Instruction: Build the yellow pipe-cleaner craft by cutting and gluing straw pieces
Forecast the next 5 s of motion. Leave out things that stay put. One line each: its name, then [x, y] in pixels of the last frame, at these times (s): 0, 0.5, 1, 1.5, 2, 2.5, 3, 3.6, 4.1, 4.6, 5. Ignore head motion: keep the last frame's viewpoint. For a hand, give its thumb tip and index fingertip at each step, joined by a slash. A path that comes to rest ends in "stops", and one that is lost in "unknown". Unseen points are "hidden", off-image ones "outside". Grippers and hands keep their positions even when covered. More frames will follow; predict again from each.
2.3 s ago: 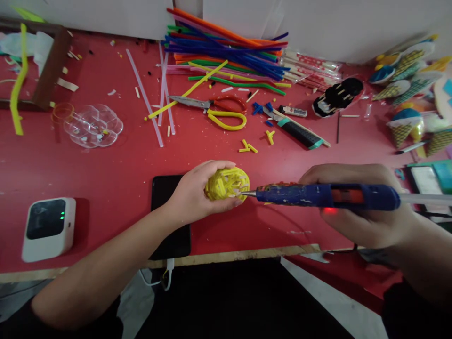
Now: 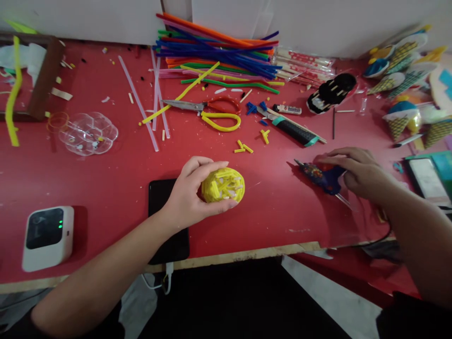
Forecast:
blue hot glue gun: [326, 177] [352, 174] stops
short yellow pipe-cleaner piece: [248, 149] [249, 148] [237, 121] [229, 187] [252, 231] [257, 236] [261, 220] [280, 186] [325, 195] [282, 173] [256, 185]
right hand: [343, 169]/[320, 165] [250, 142]/[251, 146] [235, 128]/[232, 132] [241, 196]/[231, 209] [252, 227]/[251, 243] [255, 228]/[257, 244] [262, 209]/[260, 229] [274, 191]/[272, 194] [313, 196]/[313, 201] [281, 176]/[282, 176] [256, 188]/[256, 191]

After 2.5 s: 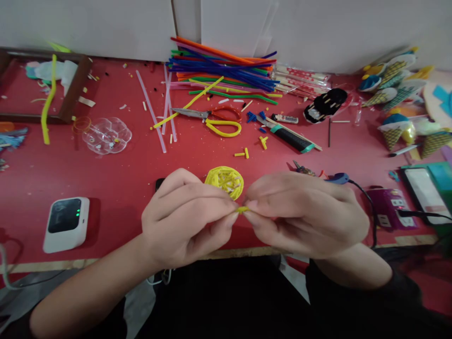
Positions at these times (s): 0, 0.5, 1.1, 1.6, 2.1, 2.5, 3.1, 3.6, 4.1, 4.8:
round yellow pipe-cleaner craft: [225, 185] [225, 185] [226, 185] [225, 184] [228, 184] [225, 185] [228, 189] [231, 197] stops
short yellow pipe-cleaner piece: [242, 209] [246, 200] [266, 178] [303, 188] [274, 172] [250, 182] [254, 181] [225, 185] stops
left hand: [234, 209]/[240, 224] [235, 197]/[240, 210] [234, 209]/[210, 188] [239, 209]/[209, 171] [229, 201]/[212, 176] [219, 189]/[213, 183] [222, 187]/[224, 182] [228, 194]/[229, 190] stops
right hand: [244, 211]/[245, 223] [252, 199]/[249, 214] [266, 187]/[263, 189] [300, 193]/[300, 198] [276, 176]/[276, 177] [252, 186]/[252, 189] [260, 186]/[261, 186] [232, 186]/[232, 185] [229, 188]/[229, 186] [230, 183]/[229, 179]

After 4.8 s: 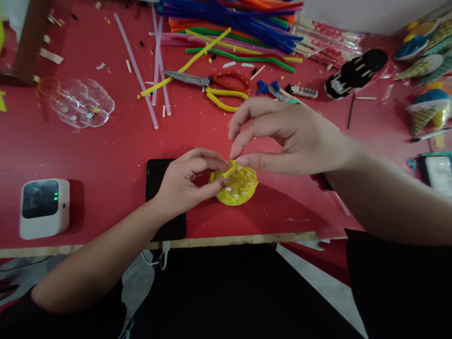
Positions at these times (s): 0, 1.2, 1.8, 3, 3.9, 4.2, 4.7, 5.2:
right hand: [234, 166]/[233, 162] [231, 172]/[227, 171] [234, 167]/[221, 154] [233, 174]/[216, 159] [227, 170]/[220, 162] stops

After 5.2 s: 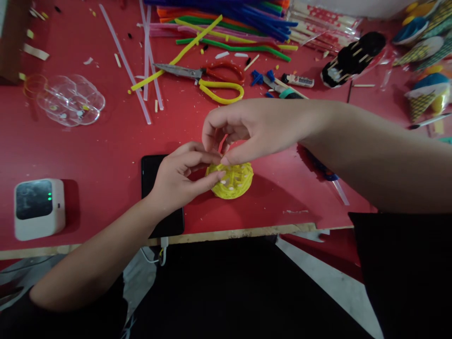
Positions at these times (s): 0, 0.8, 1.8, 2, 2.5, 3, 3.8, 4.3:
right hand: [222, 164]/[210, 157] [219, 170]/[212, 159] [221, 168]/[225, 161] [222, 138]/[226, 142] [234, 105]/[255, 126] [248, 53]/[250, 72] [221, 73]/[236, 81] [232, 112]/[237, 120]

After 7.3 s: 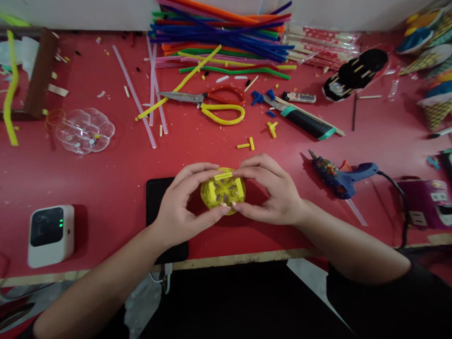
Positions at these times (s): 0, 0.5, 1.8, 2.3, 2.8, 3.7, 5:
round yellow pipe-cleaner craft: [223, 190] [223, 190] [222, 197] [221, 203] [219, 204] [222, 199] [223, 194]
left hand: [225, 209]/[223, 176] [212, 201]/[207, 188] [217, 200]/[212, 189] [216, 198]/[204, 204] [214, 197]/[203, 200] [216, 198]/[211, 192] [218, 200]/[214, 188]
right hand: [231, 206]/[231, 178] [231, 205]/[231, 179] [205, 184]/[224, 194] unknown

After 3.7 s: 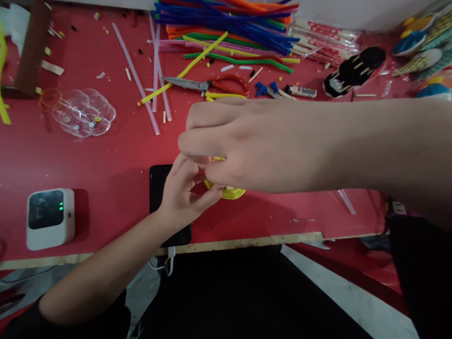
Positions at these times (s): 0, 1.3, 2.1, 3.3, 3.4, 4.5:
right hand: [203, 173]/[234, 176] [216, 175]/[226, 168] [214, 173]/[225, 173] [215, 170]/[227, 167] [216, 171]/[228, 167] [250, 151]/[248, 156]

